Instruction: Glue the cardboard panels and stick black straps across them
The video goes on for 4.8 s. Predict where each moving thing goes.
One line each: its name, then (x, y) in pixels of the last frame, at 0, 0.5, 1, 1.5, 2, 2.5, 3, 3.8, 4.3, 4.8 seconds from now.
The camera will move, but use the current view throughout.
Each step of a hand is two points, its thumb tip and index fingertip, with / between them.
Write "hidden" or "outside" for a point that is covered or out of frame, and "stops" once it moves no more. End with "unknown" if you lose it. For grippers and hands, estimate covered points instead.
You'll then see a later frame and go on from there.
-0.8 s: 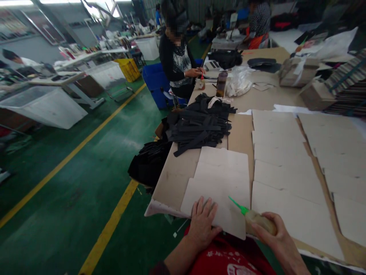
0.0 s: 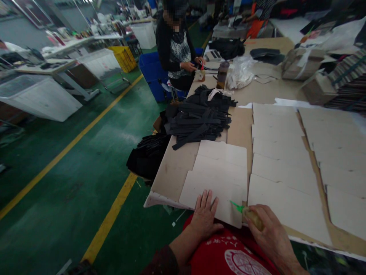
glue squeeze bottle with green nozzle: (253, 217) (250, 216) (244, 211) (248, 212) (242, 207) (247, 207) (240, 200) (208, 195) (208, 194) (205, 192)
left hand: (226, 229)/(218, 198) (226, 229)/(216, 198) (224, 229)/(215, 201) (224, 229)/(215, 201) (222, 227)/(215, 201) (222, 227)/(215, 201) (224, 226)/(216, 200) (222, 222)/(218, 199) (220, 225)/(218, 201) unknown
right hand: (248, 217)/(248, 210) (245, 215)/(245, 211) (239, 210)/(239, 206) (243, 211)/(243, 209) (238, 207)/(238, 204) (243, 206)/(243, 204) (234, 200)/(237, 196) (209, 196)/(204, 192) (208, 196)/(204, 193) (206, 193)/(202, 192)

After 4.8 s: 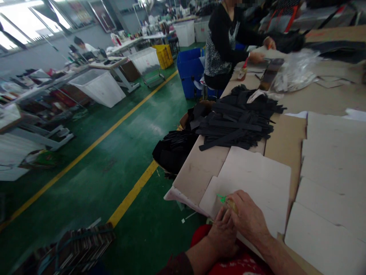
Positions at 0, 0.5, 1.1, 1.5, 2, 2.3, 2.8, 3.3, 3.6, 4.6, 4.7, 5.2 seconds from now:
glue squeeze bottle with green nozzle: (232, 205) (238, 205) (236, 206) (257, 197) (246, 189) (248, 186) (244, 185) (255, 186) (245, 184) (301, 209) (303, 214) (296, 217)
right hand: (233, 207)/(228, 204) (236, 205)/(235, 202) (233, 205)/(232, 202) (252, 193)/(254, 191) (243, 187)/(243, 185) (245, 185)/(244, 184) (241, 183)/(241, 183) (249, 183)/(251, 183) (243, 182)/(242, 181) (294, 203)/(297, 203) (298, 209)/(301, 209) (291, 215)/(290, 213)

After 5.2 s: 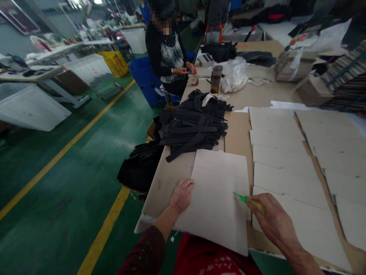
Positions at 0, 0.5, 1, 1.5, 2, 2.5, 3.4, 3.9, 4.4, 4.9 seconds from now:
glue squeeze bottle with green nozzle: (256, 205) (257, 207) (262, 198) (256, 177) (253, 169) (253, 172) (228, 164) (215, 163) stops
right hand: (252, 204)/(251, 202) (252, 204)/(252, 204) (257, 195)/(260, 193) (252, 174)/(255, 173) (249, 168)/(250, 167) (248, 171)/(250, 171) (224, 163)/(226, 162) (212, 162)/(212, 161) (215, 158)/(215, 158) (212, 160)/(212, 159)

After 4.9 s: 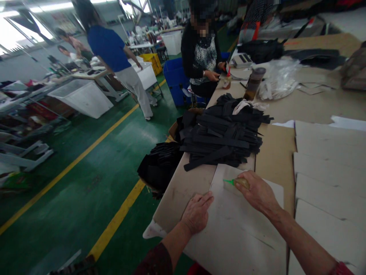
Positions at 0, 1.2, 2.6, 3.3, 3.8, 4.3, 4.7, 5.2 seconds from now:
glue squeeze bottle with green nozzle: (242, 184) hidden outside outside outside outside outside outside
left hand: (205, 213)/(215, 198) outside outside outside outside outside outside (301, 238)/(297, 235)

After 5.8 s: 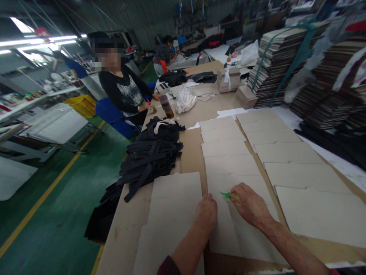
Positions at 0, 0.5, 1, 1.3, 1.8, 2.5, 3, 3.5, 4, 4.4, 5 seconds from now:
glue squeeze bottle with green nozzle: (236, 198) (237, 194) (282, 201) (277, 201) (280, 200) (275, 175) (262, 169) (264, 170) (233, 171) (227, 169) (227, 168)
left hand: (212, 205)/(214, 206) (212, 203)/(214, 202) (212, 198)/(214, 193) (210, 201)/(213, 194) (210, 202)/(215, 192) (210, 200)/(214, 188) (213, 201)/(214, 187) (213, 201)/(214, 187) (217, 200)/(216, 188) (217, 201)/(216, 188) (216, 208)/(216, 187)
right hand: (233, 196)/(233, 196) (234, 192)/(235, 191) (277, 198)/(279, 195) (272, 199)/(272, 197) (276, 197)/(274, 196) (270, 174)/(271, 172) (260, 168)/(259, 166) (259, 168)/(261, 167) (229, 170)/(230, 169) (224, 167)/(225, 167) (224, 166)/(226, 164)

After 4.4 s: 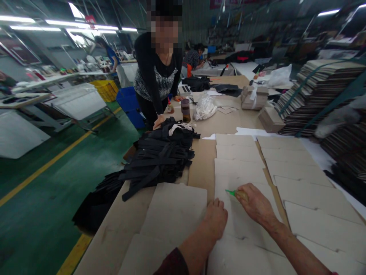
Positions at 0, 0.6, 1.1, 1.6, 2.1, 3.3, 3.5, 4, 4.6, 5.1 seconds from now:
glue squeeze bottle with green nozzle: (242, 196) (242, 195) (276, 176) (270, 175) (271, 177) (239, 171) (238, 171) (239, 154) (237, 152) (237, 150)
left hand: (222, 230)/(223, 213) (220, 238)/(223, 212) (219, 184)/(222, 182) (218, 181)/(218, 184) (217, 181)/(218, 184) (219, 181)/(219, 182) (219, 181)/(219, 183) (219, 165)/(221, 165) (219, 163)/(220, 165) (219, 162)/(220, 163)
right hand: (239, 194)/(239, 194) (240, 193)/(242, 191) (270, 174)/(272, 173) (268, 174)/(266, 172) (268, 174)/(268, 174) (238, 170)/(238, 169) (237, 170)/(237, 169) (237, 153)/(238, 152) (236, 151)/(235, 150) (237, 149)/(237, 148)

